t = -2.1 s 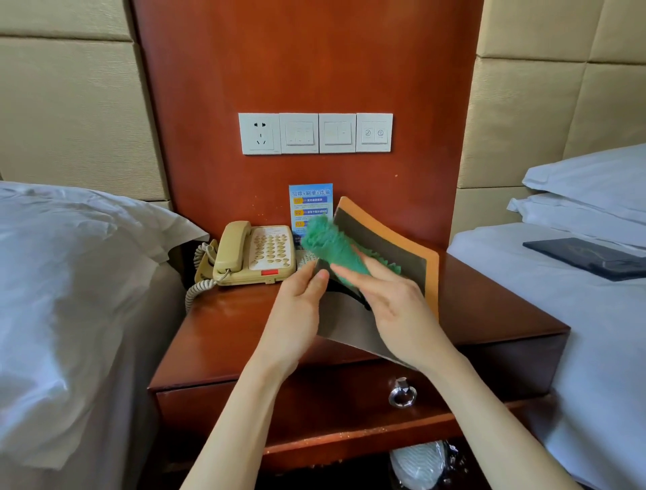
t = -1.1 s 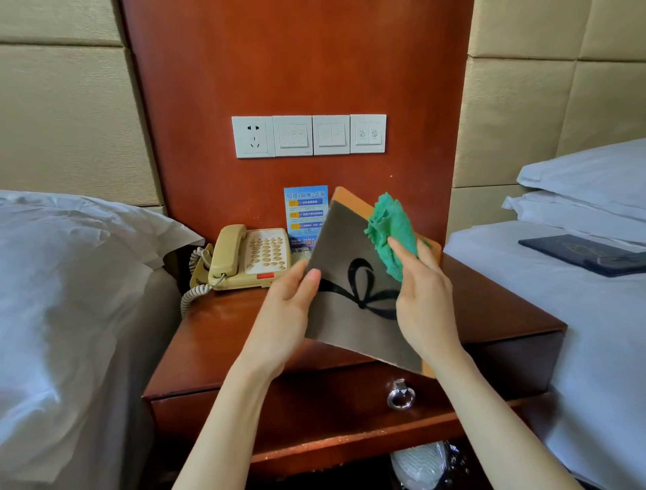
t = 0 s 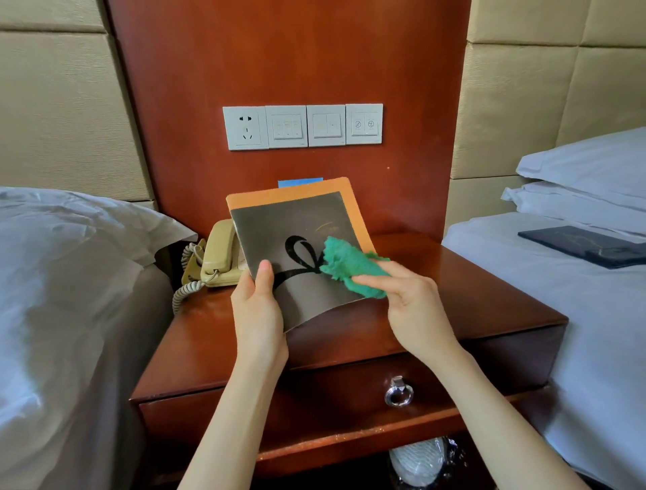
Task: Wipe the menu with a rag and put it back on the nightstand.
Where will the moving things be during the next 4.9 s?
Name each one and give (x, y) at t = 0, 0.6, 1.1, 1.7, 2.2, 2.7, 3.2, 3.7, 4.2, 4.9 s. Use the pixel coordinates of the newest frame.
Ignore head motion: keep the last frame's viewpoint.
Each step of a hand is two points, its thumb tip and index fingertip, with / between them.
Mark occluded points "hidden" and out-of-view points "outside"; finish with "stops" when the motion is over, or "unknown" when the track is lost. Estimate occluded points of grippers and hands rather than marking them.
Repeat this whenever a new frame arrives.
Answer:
gray menu with orange border: (301, 253) (362, 273) (355, 265) (338, 242) (365, 275) (353, 257) (317, 270) (329, 279) (337, 304) (336, 302)
green rag: (352, 267) (363, 242) (340, 259) (391, 254) (400, 278) (410, 306) (394, 241) (309, 278) (361, 270) (369, 278)
left hand: (265, 261)/(274, 244) (322, 263)/(341, 259) (310, 255)/(326, 247) (305, 251)/(323, 237) (287, 301)/(345, 257) (258, 249)/(293, 231) (279, 257)/(282, 241) (264, 253)/(318, 250) (278, 255)/(322, 256) (286, 258)/(319, 261)
right hand: (393, 291)/(356, 273) (398, 282)/(367, 248) (380, 297)/(346, 266) (413, 277)/(384, 252) (403, 258)/(385, 248) (398, 260)/(383, 239) (394, 270)/(398, 218) (344, 303)/(302, 274) (392, 283)/(361, 254) (409, 294)/(370, 261)

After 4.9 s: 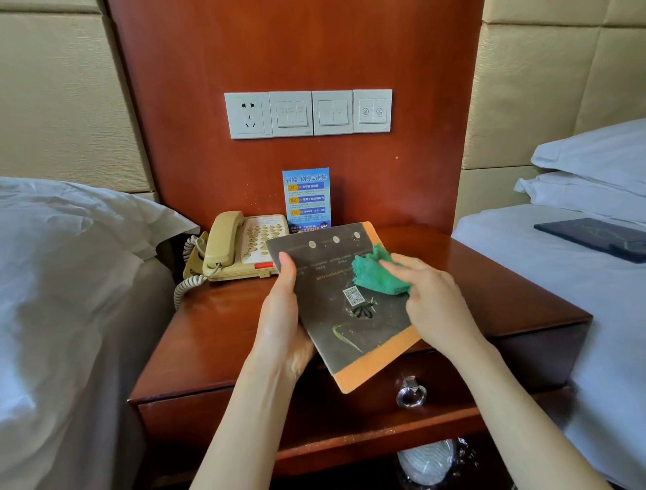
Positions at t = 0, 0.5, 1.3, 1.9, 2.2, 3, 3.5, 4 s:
gray menu with orange border: (345, 298) (374, 322) (340, 290) (321, 287) (330, 281) (358, 299) (345, 238) (365, 254)
green rag: (378, 273) (352, 253) (324, 304) (382, 290) (317, 315) (314, 293) (373, 282) (425, 294)
left hand: (292, 251)/(326, 255) (317, 252)/(349, 253) (272, 259)/(318, 259) (264, 259)/(290, 256) (256, 263)/(301, 260) (277, 257)/(321, 263) (322, 243)/(342, 217) (326, 281)/(348, 234)
right hand: (421, 290)/(380, 255) (397, 277)/(357, 232) (352, 318)/(304, 309) (424, 296)/(379, 272) (340, 315)/(295, 317) (341, 303)/(294, 290) (385, 291)/(367, 252) (417, 260)/(408, 236)

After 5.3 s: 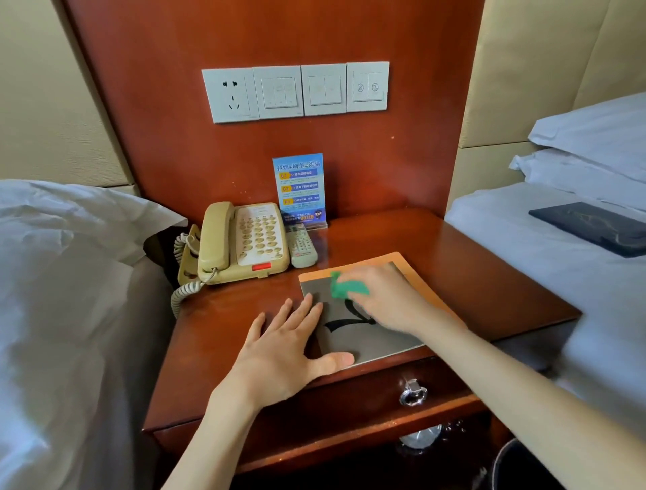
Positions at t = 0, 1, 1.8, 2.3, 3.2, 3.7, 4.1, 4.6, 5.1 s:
gray menu with orange border: (368, 318) (374, 312) (374, 312) (374, 312) (374, 312) (370, 326) (375, 321) (361, 231) (389, 312)
green rag: (347, 287) (398, 297) (392, 266) (402, 336) (371, 359) (477, 301) (460, 271) (495, 231) (423, 272)
left hand: (350, 357)/(323, 298) (350, 357)/(314, 287) (349, 358)/(319, 293) (349, 358)/(319, 295) (336, 382)/(324, 299) (365, 352)/(351, 354) (386, 378)/(381, 308) (287, 235)/(314, 236) (354, 319)/(317, 268)
right hand: (352, 290)/(336, 276) (404, 294)/(380, 292) (399, 265)/(384, 261) (400, 337)/(378, 328) (373, 360)/(351, 362) (476, 294)/(462, 280) (457, 261)/(446, 246) (496, 224)/(492, 200) (425, 261)/(411, 246)

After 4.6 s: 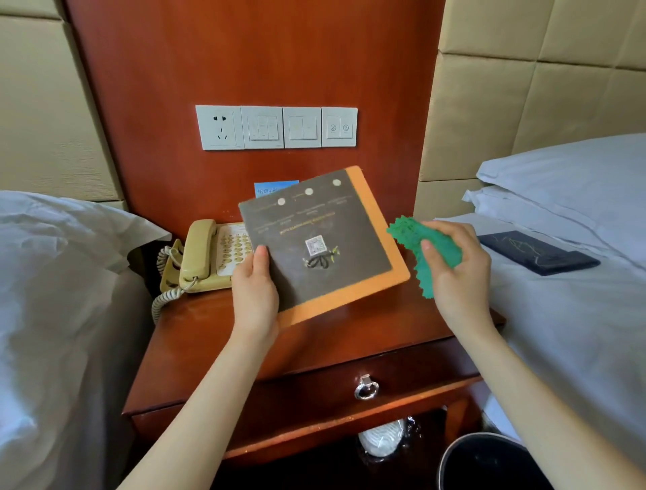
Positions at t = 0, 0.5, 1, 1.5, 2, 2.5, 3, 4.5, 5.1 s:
gray menu with orange border: (321, 245) (343, 313) (331, 311) (331, 311) (331, 311) (331, 311) (341, 318) (365, 214) (345, 249)
green rag: (425, 248) (377, 282) (360, 279) (327, 333) (302, 287) (337, 339) (417, 295) (417, 301) (417, 301)
left hand: (261, 247)/(284, 249) (317, 322)/(288, 279) (308, 351)/(291, 300) (309, 354)/(278, 283) (313, 353)/(277, 283) (308, 356)/(284, 290) (308, 355)/(304, 299) (277, 256)/(274, 236) (269, 259)/(271, 240)
right hand: (426, 242)/(421, 223) (376, 272)/(365, 260) (365, 278)/(352, 270) (315, 345)/(292, 338) (302, 286)/(289, 281) (316, 339)/(305, 337) (415, 299)/(406, 293) (408, 228)/(408, 215) (378, 250)/(383, 248)

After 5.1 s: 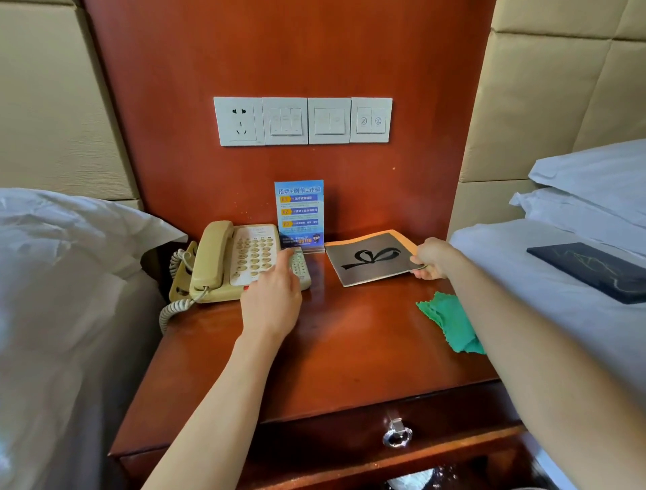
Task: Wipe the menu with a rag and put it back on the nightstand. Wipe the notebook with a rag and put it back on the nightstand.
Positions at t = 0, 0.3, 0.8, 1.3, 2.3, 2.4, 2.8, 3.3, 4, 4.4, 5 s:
green rag: (453, 321) (453, 321) (461, 320) (253, 331) (454, 317) (461, 324) (480, 323) stops
dark blue notebook: (596, 270) (596, 270) (596, 270) (596, 270) (596, 270) (596, 270) (600, 268) (604, 270) (546, 220) (410, 230) (326, 262)
left hand: (288, 269)/(290, 247) (290, 271)/(291, 259) (267, 271)/(271, 262) (94, 288)/(121, 282) (359, 296)/(368, 296) (385, 289)/(396, 291) (504, 261)/(522, 266) (615, 287)/(619, 299) (530, 264)/(523, 228) (382, 282)/(363, 237) (290, 275)/(304, 265)
right hand: (412, 260)/(417, 257) (414, 259)/(421, 258) (424, 322)/(429, 296) (231, 358)/(214, 342) (451, 328)/(427, 316) (460, 329)/(441, 309) (636, 273)/(624, 256) outside (615, 265)/(615, 251) (460, 282)/(469, 266) (366, 314)/(370, 299)

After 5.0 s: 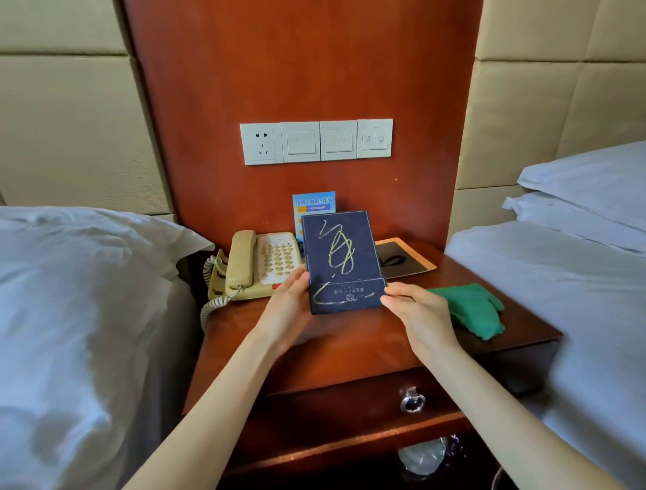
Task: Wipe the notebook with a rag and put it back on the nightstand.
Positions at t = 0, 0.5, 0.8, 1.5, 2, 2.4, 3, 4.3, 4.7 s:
green rag: (470, 307) (470, 307) (456, 298) (364, 271) (379, 263) (367, 266) (352, 271) (396, 289) (401, 280)
dark blue notebook: (343, 261) (364, 260) (349, 253) (335, 252) (333, 250) (335, 251) (330, 250) (343, 257) (361, 265)
left hand: (316, 271)/(326, 263) (336, 276)/(347, 262) (323, 271)/(331, 257) (319, 269)/(331, 257) (322, 267)/(335, 256) (323, 266)/(337, 256) (319, 267)/(332, 258) (318, 268)/(334, 262) (333, 272)/(351, 270)
right hand: (381, 302)/(384, 288) (418, 283)/(422, 263) (432, 305)/(434, 291) (365, 287)/(363, 266) (395, 285)/(376, 259) (377, 289)/(355, 261) (367, 302)/(341, 275) (380, 276)/(378, 262) (389, 257)/(395, 255)

